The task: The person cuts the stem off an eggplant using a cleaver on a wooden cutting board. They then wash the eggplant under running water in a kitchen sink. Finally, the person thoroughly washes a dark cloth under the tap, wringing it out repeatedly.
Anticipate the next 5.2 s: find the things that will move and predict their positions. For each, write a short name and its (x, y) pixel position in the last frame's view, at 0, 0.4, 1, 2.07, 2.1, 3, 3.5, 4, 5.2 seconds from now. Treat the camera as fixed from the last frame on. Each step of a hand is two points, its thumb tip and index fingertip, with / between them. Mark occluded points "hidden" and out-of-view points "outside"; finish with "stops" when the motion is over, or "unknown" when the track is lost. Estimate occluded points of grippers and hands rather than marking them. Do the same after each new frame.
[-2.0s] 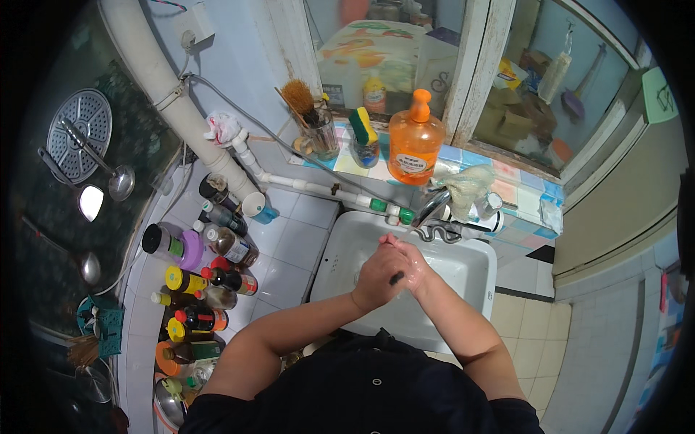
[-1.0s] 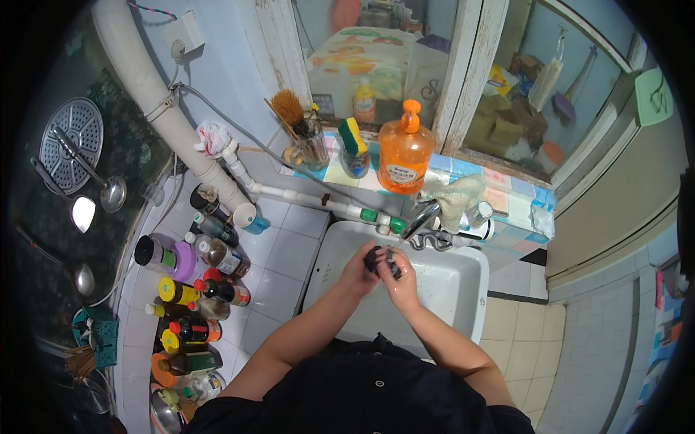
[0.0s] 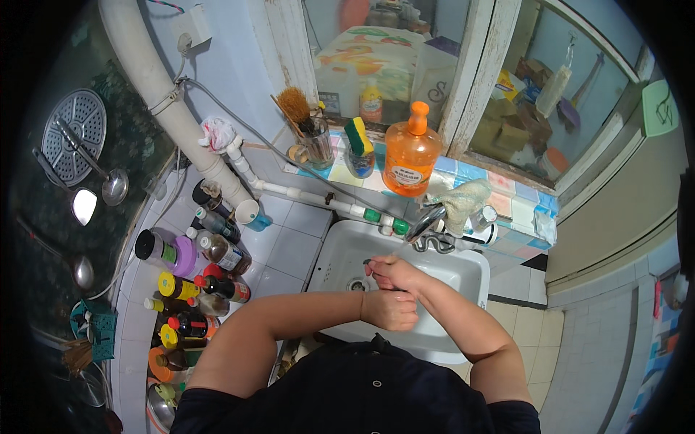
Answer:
dark grey cloth: (371, 267) (397, 265) (383, 269) (390, 273) (388, 271) (368, 273) (373, 278) (384, 282) (370, 272)
left hand: (402, 321)/(401, 318) (388, 275)/(390, 259) (368, 263)/(372, 246) (375, 249)/(387, 241) (373, 246)/(386, 239) (364, 241)/(378, 242) (360, 239)/(371, 247) (381, 250)/(395, 254) (368, 241)/(366, 237)
right hand: (369, 265)/(369, 273) (404, 247)/(399, 247) (405, 264)/(404, 252) (394, 281)/(394, 266) (394, 284)/(396, 272) (372, 253)/(374, 240) (384, 251)/(381, 251) (391, 243)/(396, 248) (394, 278)/(382, 271)

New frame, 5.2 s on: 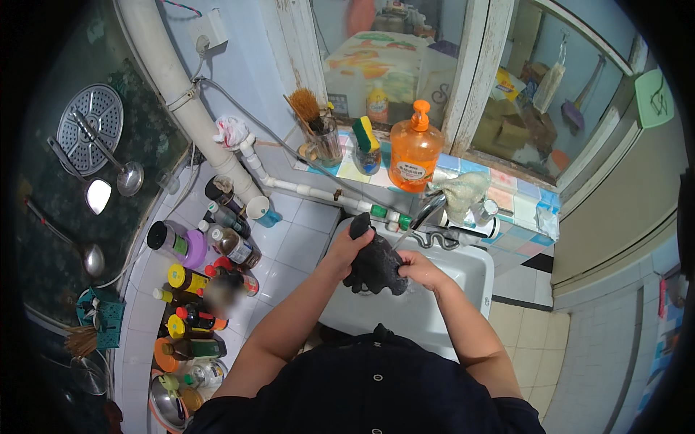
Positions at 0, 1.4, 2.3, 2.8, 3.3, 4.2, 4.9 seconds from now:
dark grey cloth: (376, 264) (377, 267) (376, 265) (396, 278) (385, 272) (372, 276) (372, 284)
left hand: (374, 232)/(373, 229) (379, 236)/(380, 237) (350, 237)/(350, 233) (386, 269)/(392, 264) (378, 255)/(387, 257) (374, 250)/(386, 250) (375, 257)/(386, 256)
right hand: (399, 270)/(387, 264) (390, 261)/(382, 260) (410, 261)/(400, 256) (400, 262)/(394, 262) (419, 268)/(411, 266) (397, 254)/(399, 250) (391, 256)/(393, 255)

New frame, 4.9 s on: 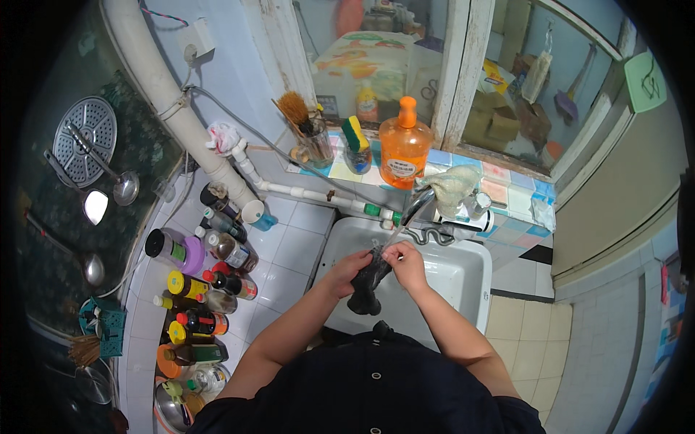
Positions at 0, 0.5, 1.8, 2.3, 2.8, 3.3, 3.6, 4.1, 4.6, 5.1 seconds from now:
dark grey cloth: (368, 282) (367, 287) (380, 280) (384, 274) (387, 270) (389, 269) (392, 270) (385, 274) stops
left hand: (370, 255)/(381, 254) (370, 262)/(380, 261) (381, 262)/(385, 260) (383, 262)/(388, 259) (382, 261)/(389, 259) (380, 261)/(386, 261) stops
right hand: (386, 254)/(388, 253) (383, 258)/(389, 257) (391, 246)/(392, 248) (395, 242)/(397, 244) (400, 235)/(404, 238) stops

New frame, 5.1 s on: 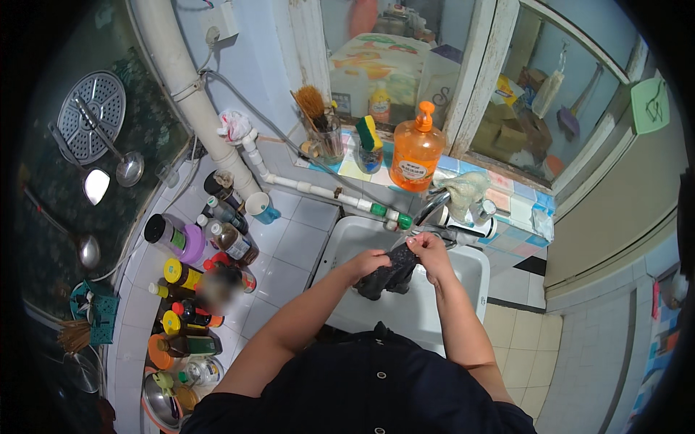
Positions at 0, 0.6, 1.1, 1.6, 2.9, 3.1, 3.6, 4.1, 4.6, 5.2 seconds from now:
dark grey cloth: (391, 272) (392, 271) (378, 279) (378, 279) (392, 277) (392, 274) (377, 258) (389, 269) (383, 265) (373, 265)
left hand: (385, 265)/(391, 266) (387, 253)/(391, 259) (382, 249)/(386, 256) (386, 249)/(391, 256) (388, 235)/(404, 243) (391, 235)/(400, 245) (380, 221)/(388, 221) (375, 259)/(367, 239) (381, 251)/(386, 244) (364, 248)/(383, 258)
right hand: (407, 239)/(410, 243) (417, 237)/(416, 241) (387, 266)/(385, 264) (396, 264)/(391, 261) (393, 237)/(397, 249) (392, 231)/(400, 241) (386, 276)/(386, 273) (400, 251)/(403, 258) (407, 253)/(398, 260) (366, 274)/(373, 265)

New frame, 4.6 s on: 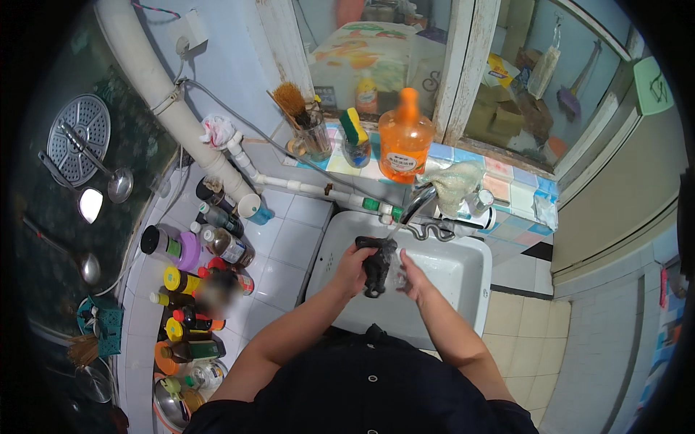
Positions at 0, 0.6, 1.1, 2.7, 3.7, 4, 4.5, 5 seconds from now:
dark grey cloth: (376, 264) (367, 264) (375, 258) (382, 257) (382, 264) (386, 265) (392, 271) (421, 263)
left hand: (372, 250)/(378, 242) (358, 246)/(378, 254) (367, 244)/(386, 246) (383, 241)/(398, 245) (381, 240)/(388, 241) (381, 254)/(387, 241) (398, 264)/(394, 253) (385, 242)/(388, 237)
right hand: (402, 248)/(395, 255) (358, 273)/(366, 264) (358, 264)/(366, 267) (376, 249)/(376, 244) (500, 212)/(498, 202) (491, 216)/(491, 217) (409, 271)/(423, 242) (466, 245)/(456, 243)

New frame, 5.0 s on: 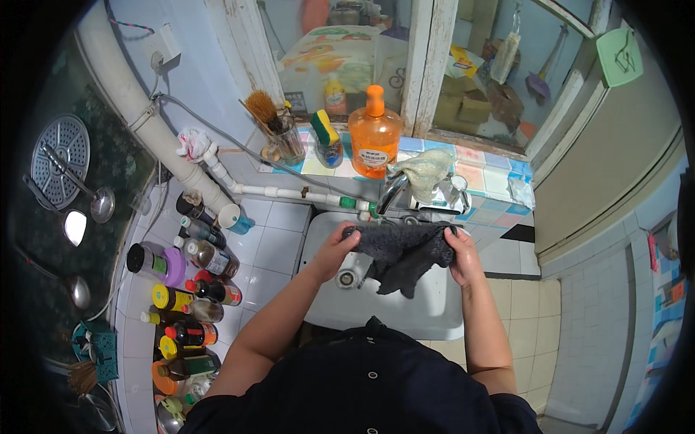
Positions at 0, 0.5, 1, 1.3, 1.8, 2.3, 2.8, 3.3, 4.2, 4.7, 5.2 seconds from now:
dark grey cloth: (402, 253) (375, 253) (383, 257) (380, 241) (371, 257) (385, 245) (381, 250) (383, 254) (375, 246) (383, 238) (378, 247)
left hand: (364, 236)/(366, 231) (374, 233)/(388, 231) (362, 216)/(376, 227) (380, 220)/(388, 226) (346, 255)/(357, 256) (363, 262)/(360, 244) (364, 264)/(365, 244) (368, 232)/(371, 237) (360, 227)/(369, 235) (384, 235)/(380, 239) (399, 279)/(391, 277)
right hand: (444, 230)/(434, 230) (374, 256)/(372, 233) (415, 225)/(402, 228) (381, 242)/(381, 223) (383, 221)/(373, 230) (415, 220)/(401, 219) (410, 229)/(395, 228) (401, 233)/(396, 234) (378, 238)/(381, 233) (382, 227)/(369, 231) (370, 236)/(358, 244)

